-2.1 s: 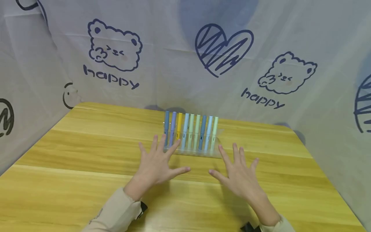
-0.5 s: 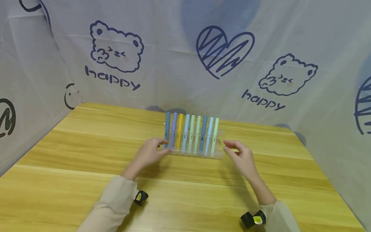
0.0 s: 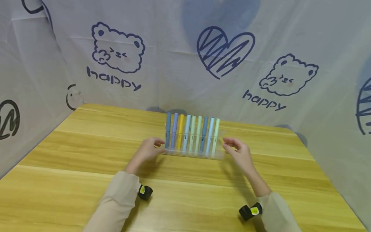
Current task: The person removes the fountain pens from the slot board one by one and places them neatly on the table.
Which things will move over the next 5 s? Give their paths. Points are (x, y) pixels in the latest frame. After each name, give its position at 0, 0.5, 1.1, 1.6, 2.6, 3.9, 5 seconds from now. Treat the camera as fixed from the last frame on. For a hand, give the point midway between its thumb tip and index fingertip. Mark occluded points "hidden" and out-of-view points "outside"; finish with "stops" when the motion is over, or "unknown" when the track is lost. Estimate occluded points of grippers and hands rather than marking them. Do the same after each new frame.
pale green fountain pen: (216, 137) (216, 137) (216, 137) (216, 136) (228, 128) (225, 145) (223, 146)
right hand: (220, 140) (219, 137) (214, 135) (213, 134) (225, 125) (223, 139) (223, 140)

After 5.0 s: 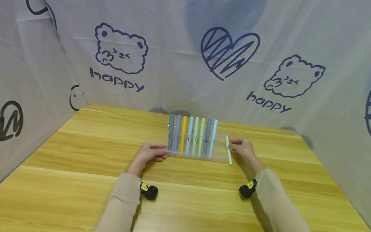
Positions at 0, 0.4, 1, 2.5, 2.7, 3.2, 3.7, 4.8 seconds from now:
pale green fountain pen: (228, 150) (230, 158) stops
light blue fountain pen: (213, 138) (213, 138) (213, 138) (213, 138) (213, 138) (214, 138) (214, 137) (227, 131)
right hand: (226, 142) (230, 139) (225, 137) (209, 136) (209, 136) (210, 136) (210, 135) (223, 128)

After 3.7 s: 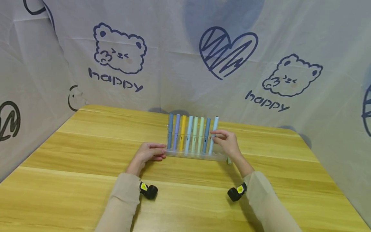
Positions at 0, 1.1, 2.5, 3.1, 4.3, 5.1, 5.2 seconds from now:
light blue fountain pen: (213, 136) (226, 130) (236, 145) (233, 148) (232, 149) (235, 152) (235, 152)
right hand: (209, 134) (222, 127) (231, 139) (228, 143) (229, 141) (226, 133) (225, 133)

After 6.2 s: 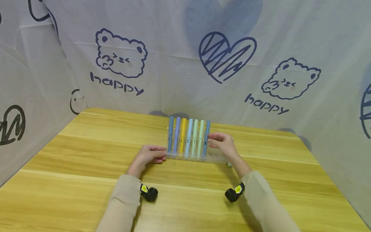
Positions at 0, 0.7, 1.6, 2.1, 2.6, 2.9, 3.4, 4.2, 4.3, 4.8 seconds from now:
dark blue fountain pen: (206, 138) (206, 138) (209, 136) (220, 132) (233, 135) (238, 139) (239, 147) (238, 154) stops
right hand: (206, 137) (203, 137) (206, 134) (216, 128) (229, 130) (233, 133) (233, 140) (233, 146) (233, 146) (234, 143)

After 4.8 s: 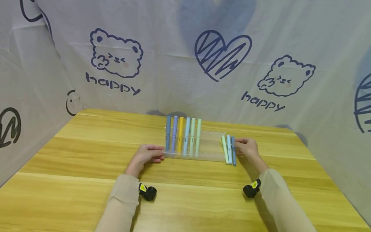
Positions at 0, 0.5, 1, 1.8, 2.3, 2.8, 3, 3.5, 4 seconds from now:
pale green fountain pen: (198, 136) (198, 136) (198, 136) (198, 136) (198, 136) (200, 136) (201, 136) (205, 132) (214, 132)
right hand: (231, 141) (227, 136) (215, 136) (199, 136) (195, 135) (197, 134) (198, 133) (202, 130) (210, 129)

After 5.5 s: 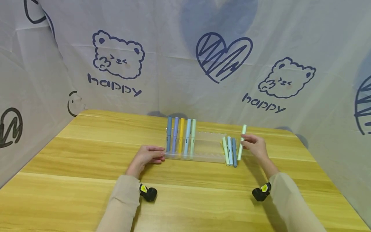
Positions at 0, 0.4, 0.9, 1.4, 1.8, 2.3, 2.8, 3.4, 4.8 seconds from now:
pale green fountain pen: (242, 142) (241, 147) (239, 151) (239, 151) (238, 152) (239, 155) stops
right hand: (236, 137) (236, 142) (235, 145) (235, 145) (235, 145) (237, 142) (233, 137) (222, 134) (195, 137)

